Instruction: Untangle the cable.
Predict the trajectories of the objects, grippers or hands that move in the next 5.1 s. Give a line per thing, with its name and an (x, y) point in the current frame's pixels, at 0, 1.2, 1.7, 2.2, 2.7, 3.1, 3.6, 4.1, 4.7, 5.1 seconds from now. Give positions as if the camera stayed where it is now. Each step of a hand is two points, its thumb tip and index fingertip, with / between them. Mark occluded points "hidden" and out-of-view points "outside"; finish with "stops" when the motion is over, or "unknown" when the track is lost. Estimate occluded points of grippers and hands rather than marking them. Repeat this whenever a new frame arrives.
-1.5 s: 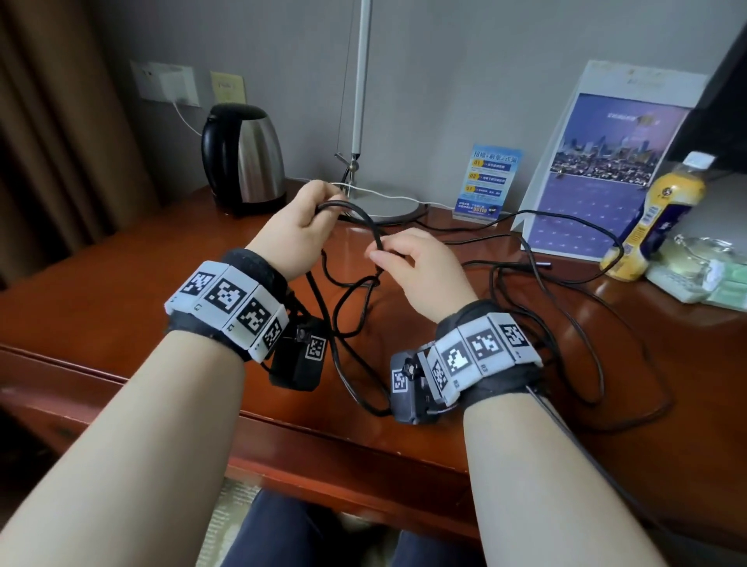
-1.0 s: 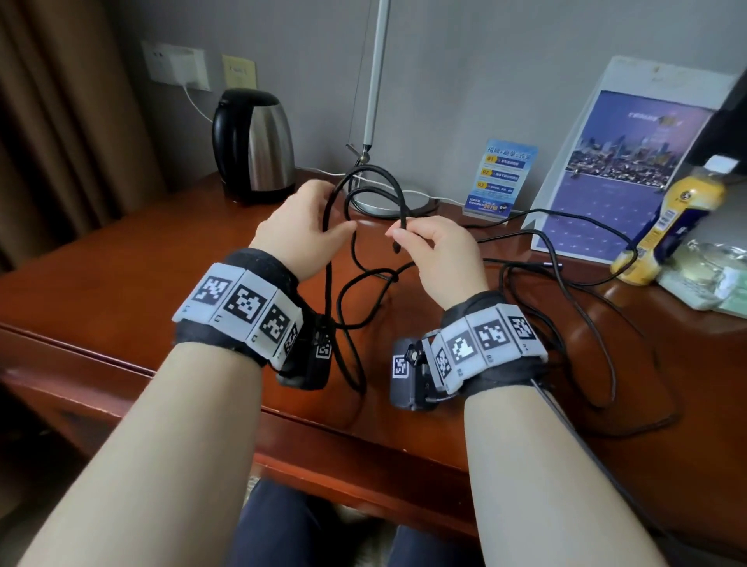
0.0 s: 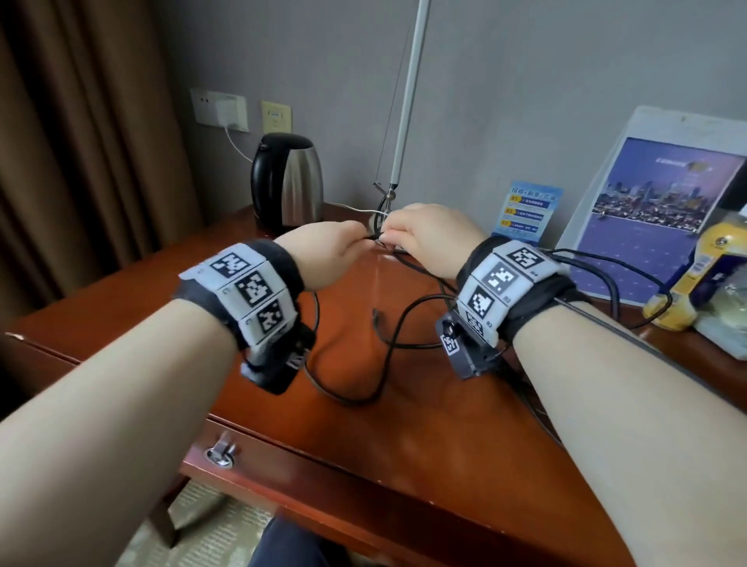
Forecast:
long black cable: (414, 302) (463, 309) (463, 314) (468, 317) (479, 330) (422, 344) (419, 349) (405, 330) (391, 359) (400, 306)
left hand: (370, 239)/(360, 244) (347, 185)/(340, 216) (399, 193)/(372, 225) (417, 202)/(431, 197) (429, 158)/(416, 183) (413, 189)/(391, 210) (406, 212)/(395, 230) (372, 222)/(368, 236) (324, 227)/(317, 236) (326, 185)/(322, 198)
right hand: (382, 229)/(386, 243) (480, 226)/(478, 250) (475, 228)/(469, 252) (494, 190)/(490, 208) (498, 219)/(501, 247) (420, 216)/(427, 231) (427, 220)/(426, 232) (429, 229)/(429, 250) (454, 280)/(455, 299) (477, 192)/(470, 209)

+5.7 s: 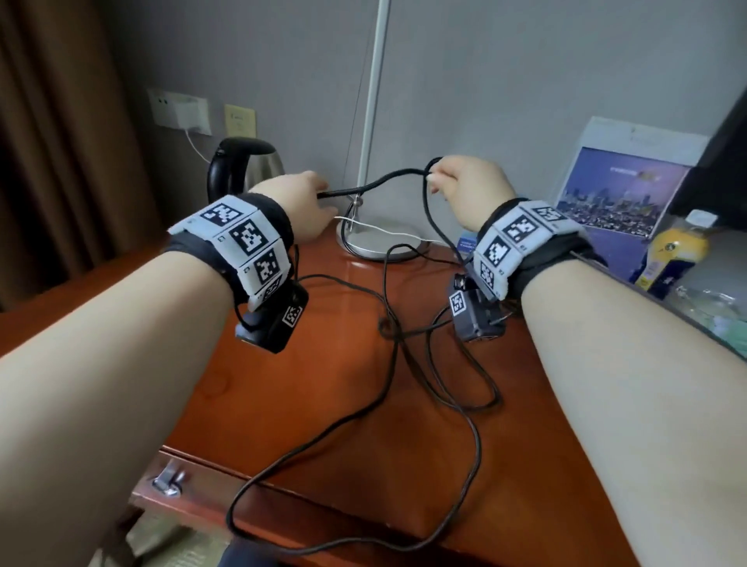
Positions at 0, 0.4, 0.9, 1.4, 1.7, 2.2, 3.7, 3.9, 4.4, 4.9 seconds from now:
long black cable: (392, 325) (397, 334) (379, 346) (363, 346) (383, 343) (381, 354) stops
left hand: (335, 204)/(323, 182) (373, 217)/(372, 214) (322, 270)/(341, 253) (339, 269)/(338, 287) (335, 258)/(321, 294) (348, 229)/(346, 251) (374, 229)/(366, 237) (342, 214)/(332, 243) (338, 204)/(340, 231) (363, 222)/(366, 248)
right hand: (433, 171)/(432, 184) (403, 211)/(401, 223) (391, 263)/(381, 279) (383, 270)/(379, 290) (399, 263)/(401, 290) (388, 237)/(396, 269) (403, 221)/(412, 248) (422, 222)/(429, 252) (423, 219)/(435, 251) (400, 213)/(411, 240)

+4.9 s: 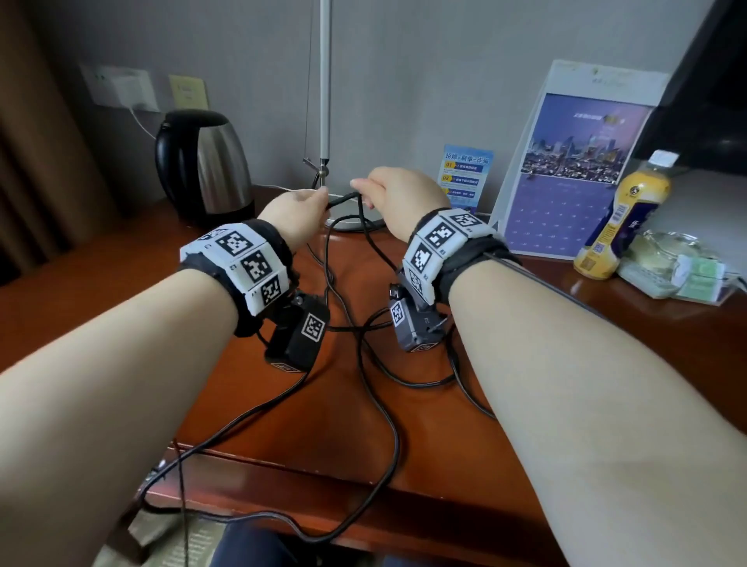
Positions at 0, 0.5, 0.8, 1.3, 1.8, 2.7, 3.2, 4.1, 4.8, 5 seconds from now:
long black cable: (357, 327) (357, 329) (360, 330) (363, 330) (361, 335) (347, 350) (339, 346) (347, 324) (343, 296) (346, 297)
left hand: (323, 188)/(329, 215) (334, 183)/(332, 211) (279, 182)/(281, 205) (290, 181)/(287, 203) (337, 200)/(333, 219) (287, 219)/(284, 250) (286, 214)/(283, 242) (308, 173)/(295, 203) (349, 191)/(345, 220) (355, 189)/(362, 236)
right hand: (360, 175)/(374, 203) (353, 178)/(368, 205) (396, 185)/(409, 215) (400, 194)/(413, 226) (371, 193)/(385, 224) (367, 203)/(378, 238) (345, 184)/(361, 222) (362, 150)/(385, 185) (369, 172)/(386, 202) (384, 172)/(394, 204)

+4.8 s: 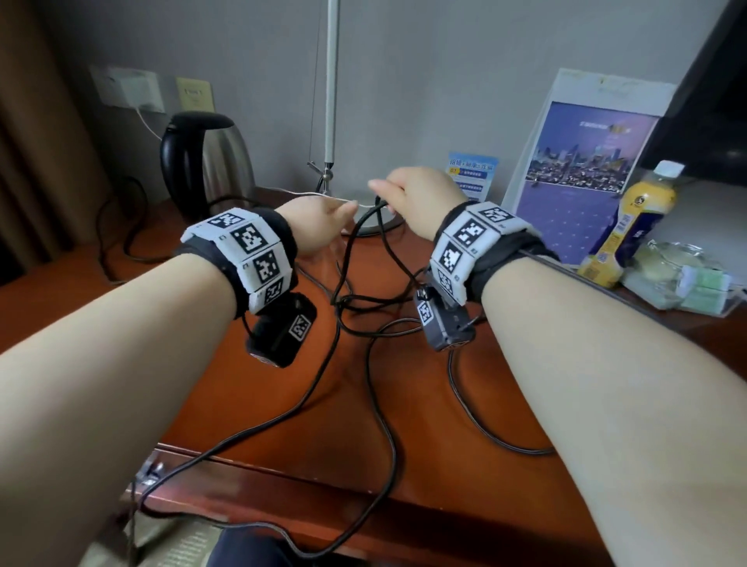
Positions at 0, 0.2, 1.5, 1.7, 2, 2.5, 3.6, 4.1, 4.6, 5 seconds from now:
left hand: (354, 196)/(349, 225) (360, 195)/(366, 241) (324, 193)/(327, 221) (304, 188)/(305, 221) (348, 179)/(340, 213) (313, 189)/(302, 214) (327, 171)/(322, 189) (349, 181)/(330, 208) (346, 264)/(341, 259) (323, 256)/(322, 250)
right hand: (374, 178)/(390, 207) (389, 177)/(399, 209) (391, 186)/(403, 224) (415, 185)/(424, 223) (387, 175)/(401, 209) (430, 221)/(416, 218) (420, 224)/(413, 238) (447, 229)/(447, 235) (422, 243)/(408, 253) (453, 248)/(441, 254)

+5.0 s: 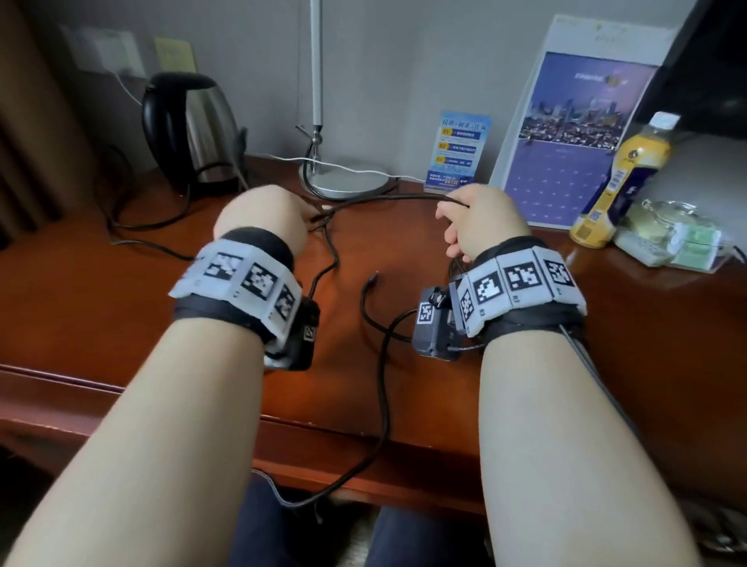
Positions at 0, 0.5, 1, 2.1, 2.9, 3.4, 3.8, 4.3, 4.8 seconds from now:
long black cable: (335, 263) (357, 292) (390, 282) (385, 281) (399, 280) (394, 278) (392, 278) (389, 279) (377, 274)
left hand: (311, 213)/(310, 209) (363, 214)/(351, 241) (382, 149)/(369, 188) (345, 125)/(341, 160) (343, 175)/(362, 166) (358, 142)/(335, 170) (378, 146)/(366, 188) (399, 191)/(370, 219) (324, 151)/(320, 204)
right hand: (441, 203)/(430, 210) (416, 218)/(408, 216) (426, 182)/(431, 195) (440, 188)/(444, 213) (419, 203)/(428, 226) (422, 204)/(433, 229) (424, 205)/(436, 228) (420, 195)/(432, 219) (443, 211)/(436, 227)

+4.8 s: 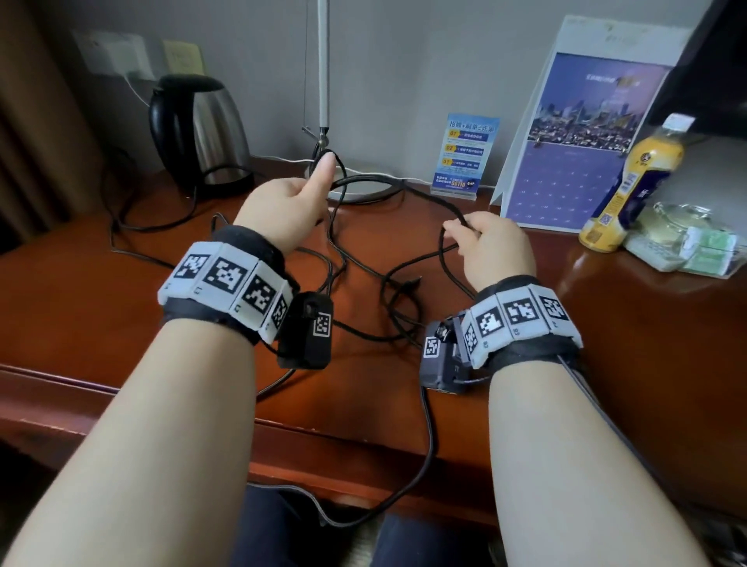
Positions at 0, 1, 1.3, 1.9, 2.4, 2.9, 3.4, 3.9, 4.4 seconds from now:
long black cable: (383, 278) (393, 287) (387, 281) (391, 283) (387, 270) (386, 241) (386, 272) (393, 254) (391, 267)
left hand: (331, 154)/(327, 207) (371, 187)/(348, 218) (315, 150)/(315, 199) (386, 216)/(375, 240) (334, 151)/(326, 200) (316, 132)/(305, 180) (340, 180)/(337, 209) (337, 145)/(338, 168) (346, 171)/(340, 197)
right hand: (451, 214)/(444, 231) (408, 210)/(411, 217) (425, 206)/(426, 213) (404, 212)/(401, 219) (396, 225)/(406, 227) (388, 207)/(389, 209) (399, 244)/(400, 246) (395, 258)/(409, 263) (385, 284)/(406, 305)

